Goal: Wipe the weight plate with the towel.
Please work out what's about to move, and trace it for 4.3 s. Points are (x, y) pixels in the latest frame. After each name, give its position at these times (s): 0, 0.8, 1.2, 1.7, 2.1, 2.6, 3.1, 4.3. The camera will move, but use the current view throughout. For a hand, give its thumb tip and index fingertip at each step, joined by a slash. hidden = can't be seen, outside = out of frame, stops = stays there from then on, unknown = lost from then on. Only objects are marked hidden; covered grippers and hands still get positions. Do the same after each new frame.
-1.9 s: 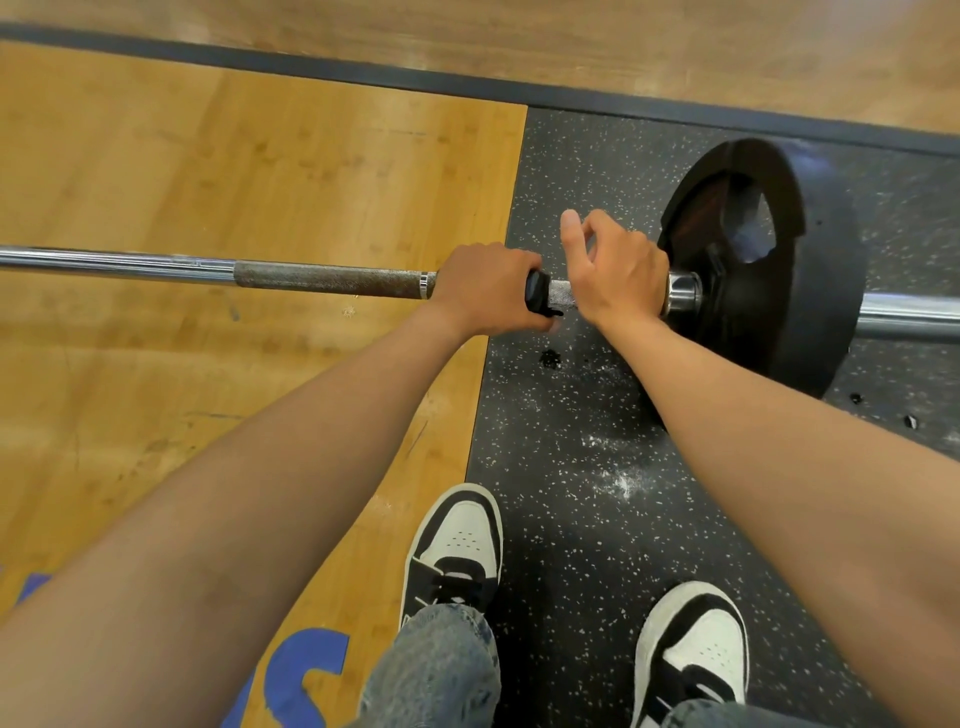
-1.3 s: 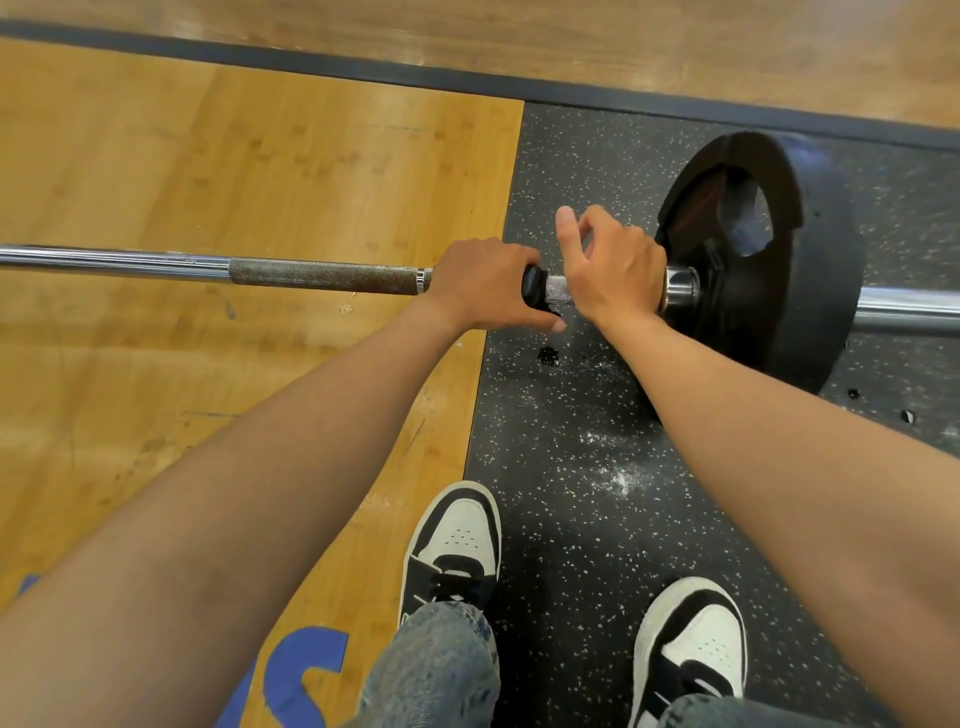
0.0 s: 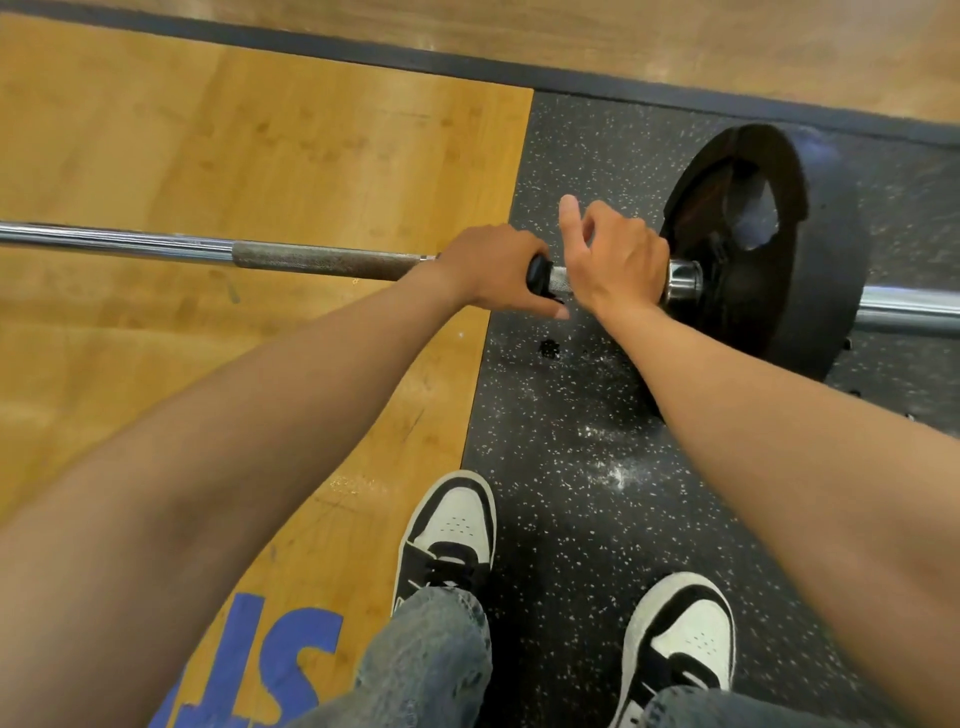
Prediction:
black towel: (537, 275) (484, 266) (553, 280) (477, 269) (476, 280) (421, 277) (464, 278) (439, 270)
steel barbell with black weight plates: (53, 237) (36, 233) (37, 235) (25, 236) (41, 232) (43, 236) (66, 234) outside
left hand: (567, 316)/(526, 281) (513, 297)/(469, 272) (575, 310)/(545, 291) (502, 310)/(471, 281) (540, 328)/(510, 303) (478, 316)/(452, 298) (517, 319)/(488, 301) (451, 303)/(424, 278)
right hand: (570, 198)/(590, 244) (568, 198)/(592, 246) (567, 200)/(593, 244) (577, 198)/(594, 249) (567, 198)/(590, 250) (562, 202)/(588, 257) (571, 198)/(592, 251) (460, 227)/(479, 235)

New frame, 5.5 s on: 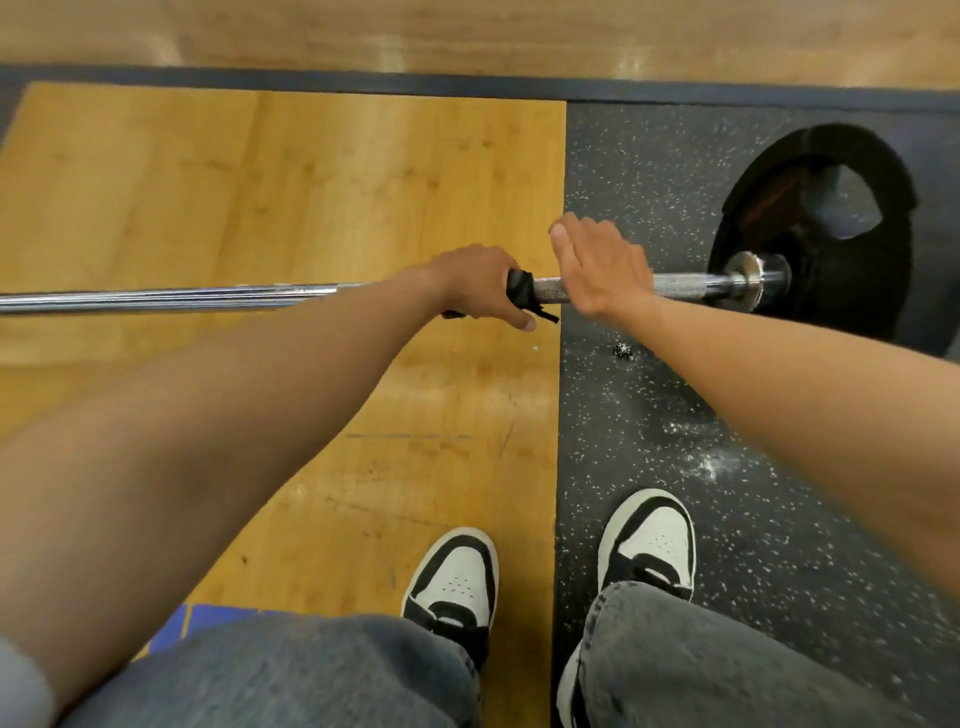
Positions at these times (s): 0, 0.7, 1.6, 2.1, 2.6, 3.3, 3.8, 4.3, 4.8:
black towel: (519, 290) (428, 294) (498, 295) (433, 290) (356, 299) (442, 285) (333, 299) (317, 297) (339, 295)
steel barbell with black weight plates: (165, 300) (110, 298) (127, 297) (385, 292) (19, 300) (106, 297) (92, 296) (96, 294) (97, 289)
left hand: (532, 327)/(501, 301) (490, 327)/(463, 312) (569, 331)/(544, 315) (498, 331)/(472, 311) (423, 335)/(392, 318) (460, 334)/(430, 303) (386, 338)/(359, 321) (379, 327)/(354, 312) (397, 326)/(370, 309)
right hand: (564, 224)/(569, 247) (556, 224)/(566, 244) (549, 225)/(567, 231) (550, 220)/(566, 227) (549, 227)/(567, 240) (549, 217)/(559, 234) (463, 224)/(489, 234) (456, 220)/(486, 228) (456, 216)/(490, 230)

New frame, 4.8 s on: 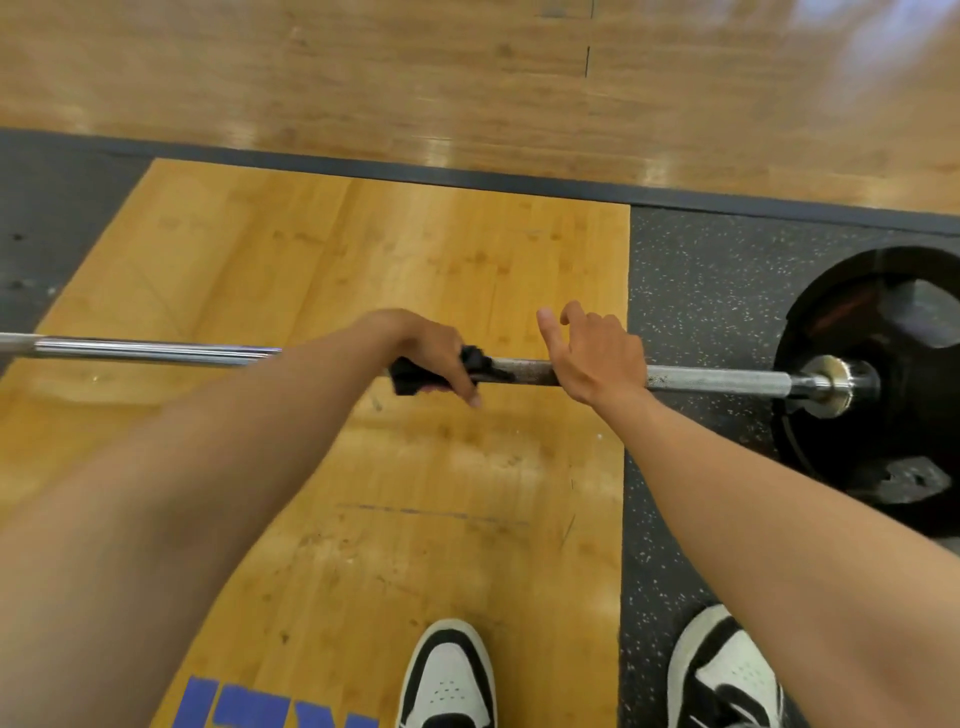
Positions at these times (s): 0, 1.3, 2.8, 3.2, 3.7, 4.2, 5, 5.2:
black towel: (423, 374) (377, 364) (461, 363) (463, 341) (463, 304) (435, 293) (471, 278) (386, 276)
steel barbell with black weight plates: (210, 354) (219, 351) (232, 349) (228, 336) (237, 302) (258, 288) (278, 287) (267, 289)
left hand: (477, 409)/(448, 389) (430, 309)/(383, 384) (451, 316)/(424, 361) (454, 293)/(434, 328) (454, 259)/(431, 296) (417, 257)/(414, 251) (459, 240)/(444, 275) (372, 237)/(369, 272)
right hand: (545, 311)/(568, 323) (560, 297)/(580, 312) (552, 300)/(573, 331) (489, 284)/(511, 300) (482, 250)/(492, 273) (474, 239)/(485, 265) stops

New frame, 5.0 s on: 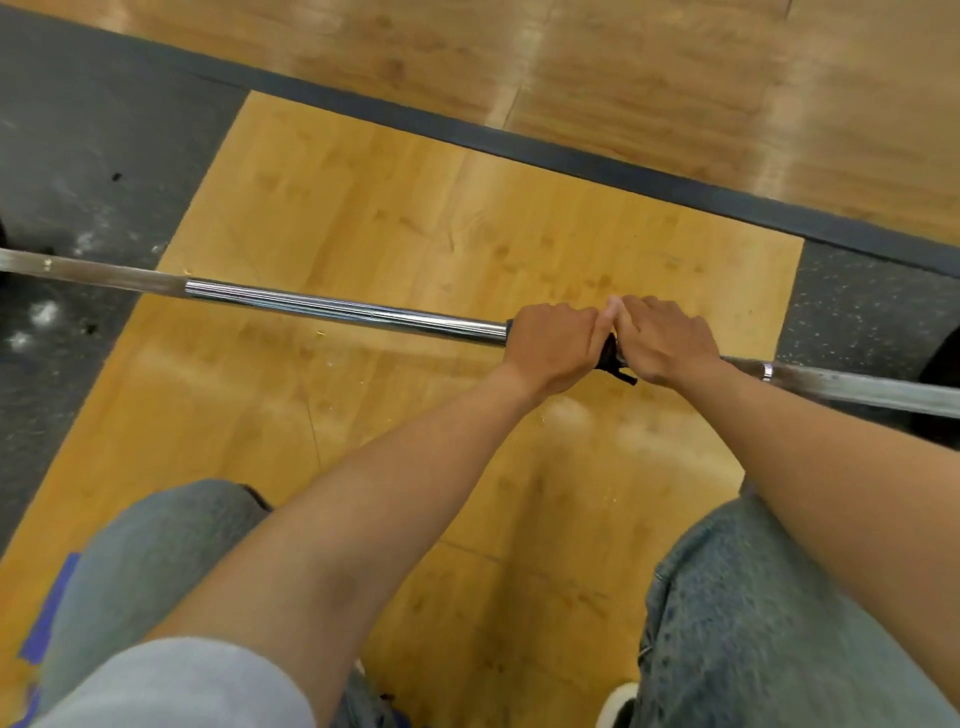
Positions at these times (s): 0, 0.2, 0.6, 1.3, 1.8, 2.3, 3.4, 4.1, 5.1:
black towel: (607, 356) (511, 336) (510, 332) (507, 323) (587, 353) (513, 363) (568, 504) (493, 502) (520, 486)
steel barbell with black weight plates: (390, 315) (378, 314) (377, 316) (380, 300) (379, 312) (372, 335) (354, 425) (547, 490) (328, 417)
left hand: (604, 312)/(574, 339) (506, 298)/(489, 317) (499, 287)/(470, 329) (487, 308)/(481, 305) (579, 308)/(557, 329) (491, 335)/(493, 318) (563, 469)/(544, 493) (525, 547)/(482, 516) (554, 556)/(529, 506)
right hand: (618, 300)/(622, 318) (616, 299)/(624, 329) (624, 297)/(632, 325) (586, 279)/(597, 292) (597, 283)/(604, 285) (590, 306)/(600, 325) (597, 414)/(608, 398) (580, 435)/(596, 412) (576, 413)/(597, 397)

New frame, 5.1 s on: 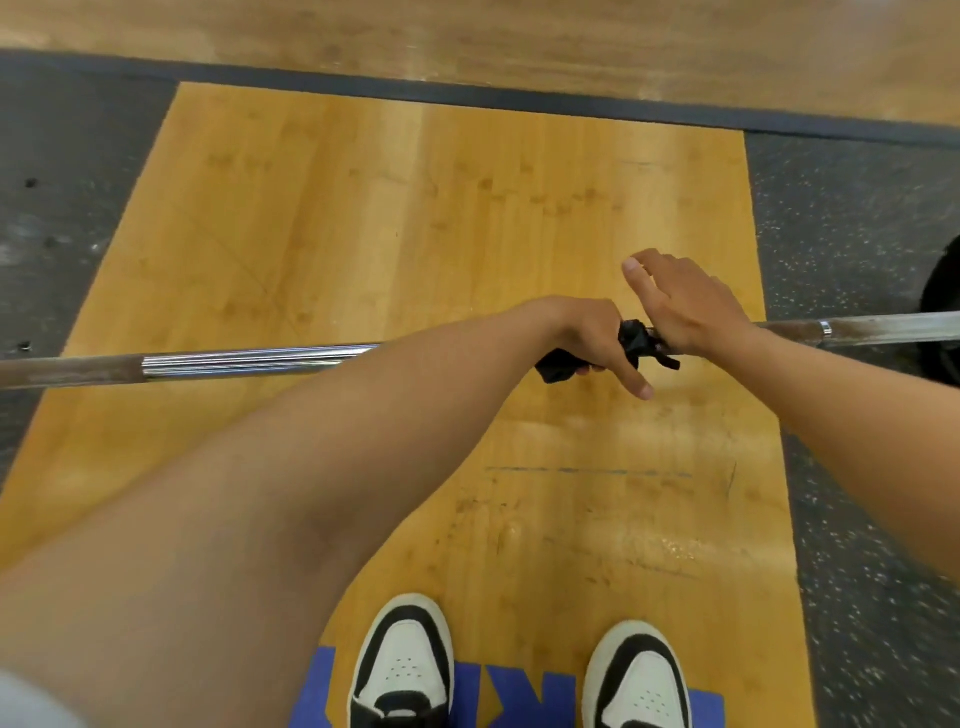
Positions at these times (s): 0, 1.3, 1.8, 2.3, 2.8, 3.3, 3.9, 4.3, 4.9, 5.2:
black towel: (593, 354) (544, 362) (576, 354) (521, 349) (411, 353) (422, 353) (478, 349) (482, 350) (443, 353) (540, 347)
steel barbell with black weight plates: (360, 356) (371, 369) (375, 360) (386, 350) (388, 351) (396, 352) (374, 352) stops
left hand: (654, 399)/(603, 380) (544, 403)/(521, 359) (583, 392)/(567, 342) (531, 390)/(509, 342) (422, 381)/(399, 349) (431, 380)/(408, 348) (478, 374)/(460, 337) (494, 388)/(472, 342) (465, 403)/(436, 365) (547, 387)/(525, 349)
right hand: (631, 262)/(634, 262) (577, 281)/(587, 296) (587, 258)/(594, 278) (582, 256)/(586, 279) (584, 253)/(586, 284) (588, 253)/(588, 286) (586, 253)/(585, 283) (579, 254)/(585, 283) (575, 254)/(588, 283) (598, 245)/(586, 269)

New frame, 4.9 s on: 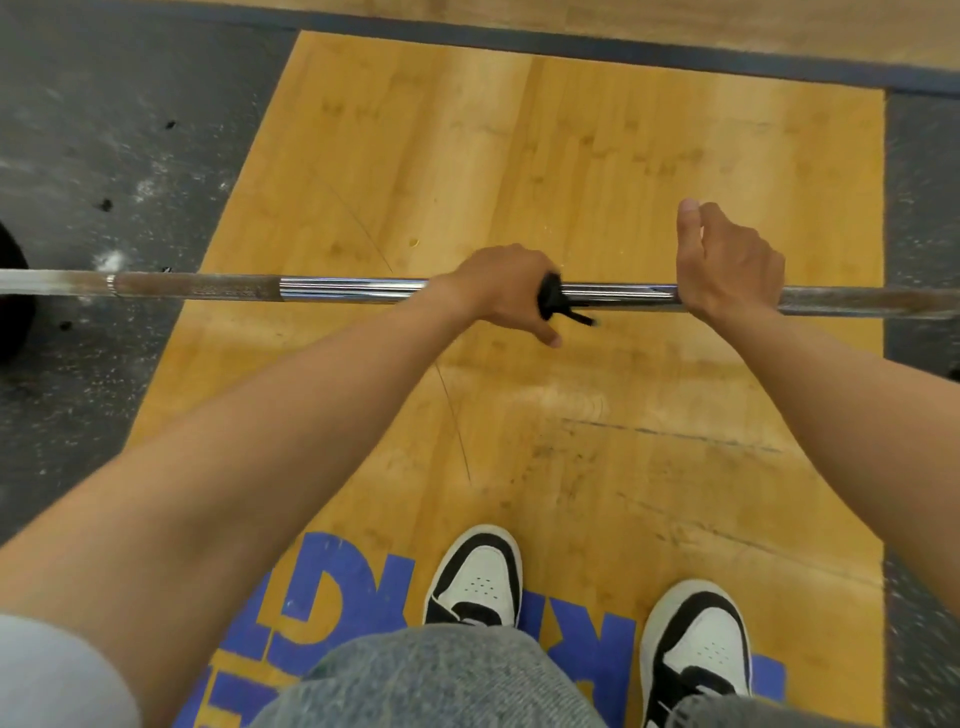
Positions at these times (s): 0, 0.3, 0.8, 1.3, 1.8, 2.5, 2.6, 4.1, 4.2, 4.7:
black towel: (549, 296) (643, 300) (755, 301) (562, 296) (613, 317) (535, 296) (451, 291) (265, 283) (316, 288) (378, 288)
steel barbell with black weight plates: (487, 294) (482, 294) (480, 297) (489, 296) (489, 305) (527, 294) (534, 289) (539, 282) (539, 284) (529, 286)
left hand: (565, 346)/(540, 307) (646, 340)/(626, 302) (761, 350)/(727, 310) (588, 340)/(549, 302) (633, 272)/(583, 311) (534, 248)/(505, 293) (441, 242)/(426, 282) (328, 326)/(301, 310) (382, 328)/(357, 309) (431, 319)/(420, 310)
right hand: (697, 205)/(701, 239) (725, 195)/(701, 225) (776, 226)/(773, 247) (776, 231)/(784, 259) (633, 236)/(635, 257) (608, 211)/(620, 240) (606, 207)/(619, 234) (589, 195)/(609, 240) (586, 197)/(607, 243) (589, 202)/(609, 248)

